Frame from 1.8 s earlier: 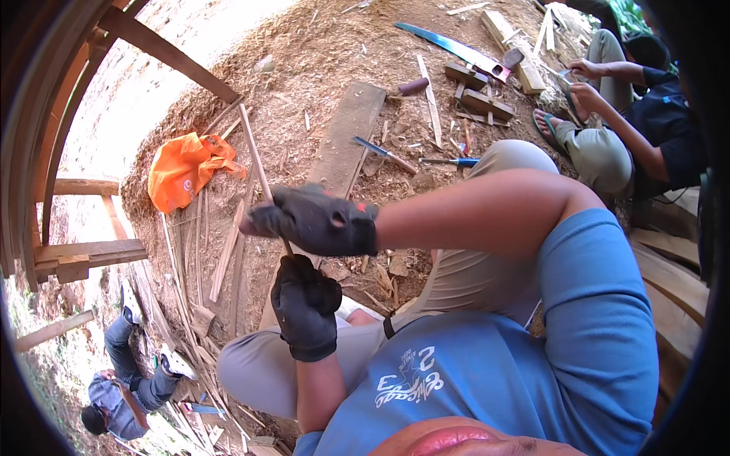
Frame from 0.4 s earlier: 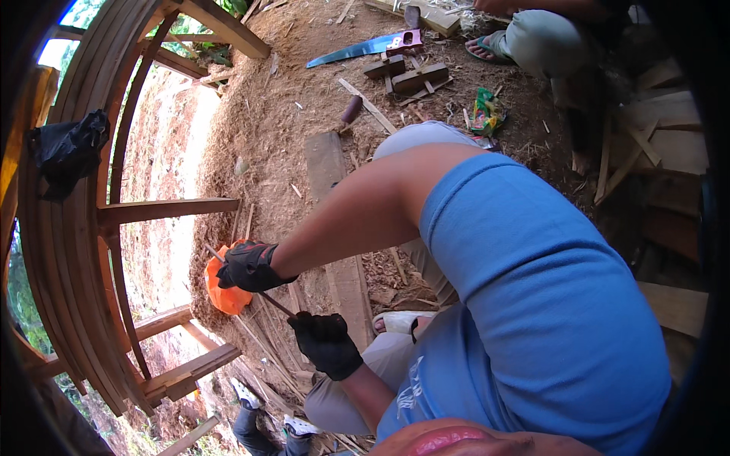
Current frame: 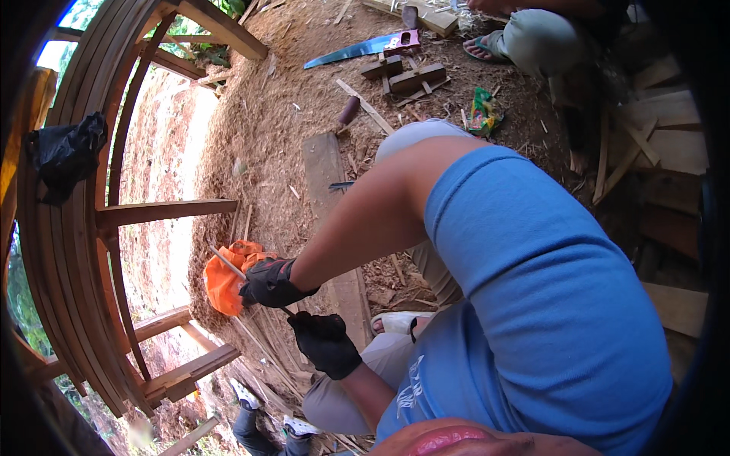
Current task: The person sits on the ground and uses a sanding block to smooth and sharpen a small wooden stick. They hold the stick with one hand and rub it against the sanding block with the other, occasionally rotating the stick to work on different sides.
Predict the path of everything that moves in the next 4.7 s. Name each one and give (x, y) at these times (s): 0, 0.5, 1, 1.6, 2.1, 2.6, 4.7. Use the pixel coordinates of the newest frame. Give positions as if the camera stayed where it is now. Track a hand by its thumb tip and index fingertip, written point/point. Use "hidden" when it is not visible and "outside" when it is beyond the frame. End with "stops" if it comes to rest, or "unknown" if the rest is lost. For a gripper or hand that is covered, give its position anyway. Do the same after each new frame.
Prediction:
thin wooden stick: (255, 285) (257, 294) (259, 289) (293, 274) (293, 281) (291, 276) (300, 267)
folded reddish-brown sandpaper: (248, 292) (271, 314) (234, 288) (257, 247) (310, 300) (279, 274) (284, 270)
left hand: (297, 320)/(309, 314) (273, 280)/(284, 277) (297, 328)/(317, 332) (324, 304)/(346, 309) (327, 309)/(341, 306) (322, 304)/(341, 306) (333, 299)/(345, 301)
right hand: (245, 302)/(254, 297) (268, 329)/(280, 319) (229, 293)/(247, 288) (247, 243)/(259, 247) (294, 298)/(309, 294) (271, 274)/(283, 273) (273, 263)/(287, 265)

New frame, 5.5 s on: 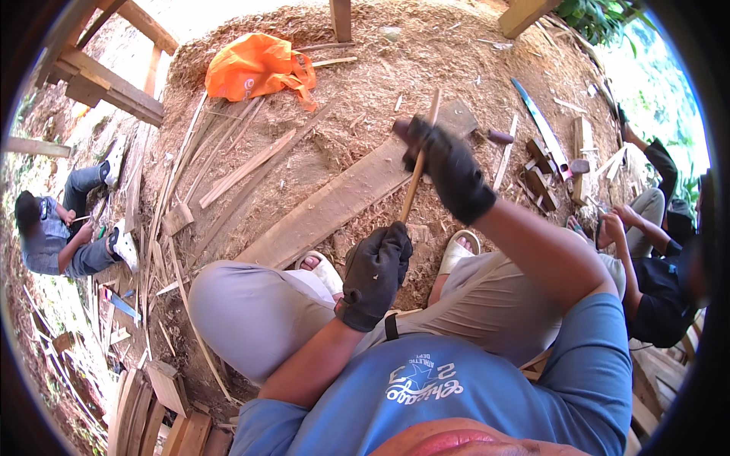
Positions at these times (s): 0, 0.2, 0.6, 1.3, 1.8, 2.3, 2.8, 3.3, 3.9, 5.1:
thin wooden stick: (419, 168) (407, 159) (417, 165) (398, 162) (425, 158) (409, 162) (392, 187) (444, 100) (466, 105) (410, 184)
folded reddish-brown sandpaper: (407, 132) (390, 144) (410, 122) (370, 191) (426, 79) (401, 106) (378, 110) (434, 49) (455, 63) (364, 163)
left hand: (395, 226)/(403, 247) (390, 221)/(401, 242) (391, 226)/(401, 246) (383, 222)/(393, 241) (406, 223)/(413, 244) (395, 229)/(386, 231) (370, 279)/(356, 267) (270, 170)/(252, 149) (352, 111)/(327, 106) (360, 143)/(364, 122)
right hand: (423, 124)/(396, 132) (411, 135)/(391, 140) (420, 124)/(399, 127) (391, 164)/(372, 173) (449, 68)/(420, 68) (419, 95)/(394, 97) (409, 97)/(365, 91) (468, 43)/(427, 32) (475, 57)/(445, 57) (365, 140)/(353, 164)

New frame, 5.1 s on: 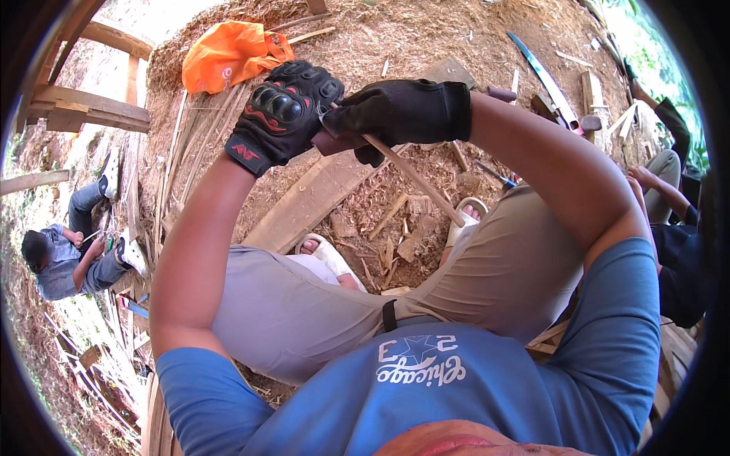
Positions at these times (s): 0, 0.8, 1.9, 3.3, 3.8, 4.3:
thin wooden stick: (394, 156) outside (400, 41) (413, 70) (406, 72) (408, 75)
folded reddish-brown sandpaper: (334, 140) outside outside hidden (407, 1) outside
left hand: (333, 118)/(334, 94) (288, 85)/(291, 76) (350, 110)/(343, 104) (402, 113)/(419, 132) (396, 121)/(414, 144) (395, 123)/(412, 143)
right hand: (329, 115)/(325, 142) outside outside unknown

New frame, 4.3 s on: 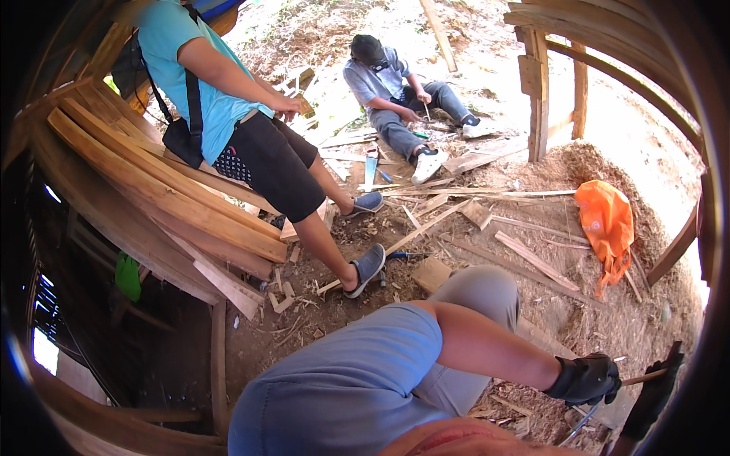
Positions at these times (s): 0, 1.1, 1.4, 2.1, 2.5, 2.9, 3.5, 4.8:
thin wooden stick: (636, 380) (637, 382) (641, 374) (642, 372) (640, 377) (634, 375) (625, 391) (622, 380)
folded reddish-brown sandpaper: (674, 353) (677, 357) (677, 346) (678, 351) (645, 358) (638, 358) (660, 365) (650, 353)
left hand: (611, 386)/(600, 401) (615, 385)/(597, 404) (623, 381)/(606, 399) (613, 384)/(600, 393) (615, 383)/(599, 403) (611, 377)/(594, 403) (610, 390)/(583, 403) (608, 384)/(578, 396)

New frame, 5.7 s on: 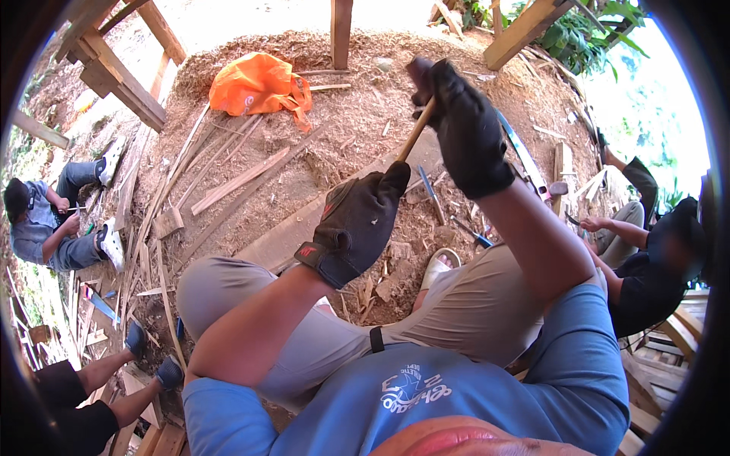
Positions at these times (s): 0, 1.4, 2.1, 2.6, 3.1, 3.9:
thin wooden stick: (406, 150) (380, 163) (380, 173) (381, 174) (380, 187) (402, 222)
folded reddish-brown sandpaper: (421, 76) (410, 89) (384, 110) (385, 85) (372, 124) (387, 187)
left hand: (399, 172)/(384, 208) (375, 161)/(392, 177) (381, 173)/(397, 175) (386, 163)/(404, 166) (382, 169)/(402, 160) (400, 213)/(413, 230)
right hand: (440, 84)/(402, 85) (442, 90)/(405, 90) (411, 106)/(377, 109) (417, 77)/(381, 82) (400, 106)/(367, 120) (403, 171)/(385, 185)

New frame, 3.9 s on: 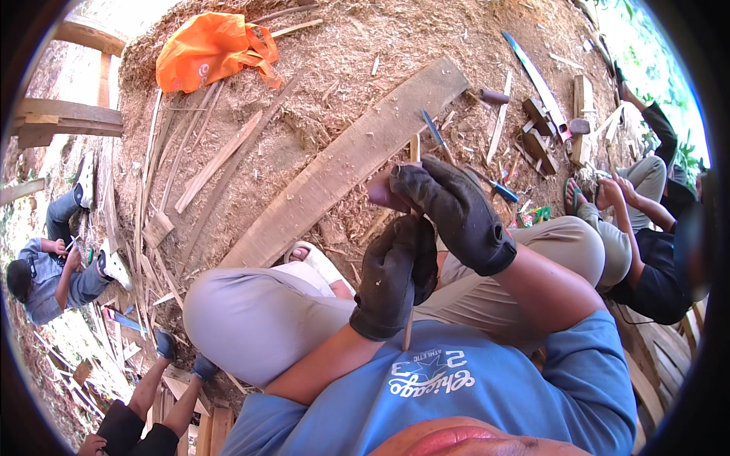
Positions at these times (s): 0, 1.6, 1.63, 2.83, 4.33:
thin wooden stick: (412, 234) (411, 230) (411, 230) (400, 248) (400, 248)
folded reddish-brown sandpaper: (388, 192) (381, 178) (381, 175) (374, 214) (375, 211)
left hand: (408, 222)/(426, 245) (414, 224)/(428, 240) (416, 223)/(428, 240) (399, 233)/(419, 258) (405, 231)/(417, 256)
right hand: (409, 171)/(384, 182) (409, 162)/(379, 176) (409, 155)/(380, 172) (405, 193)/(380, 206) (404, 189)/(381, 196)

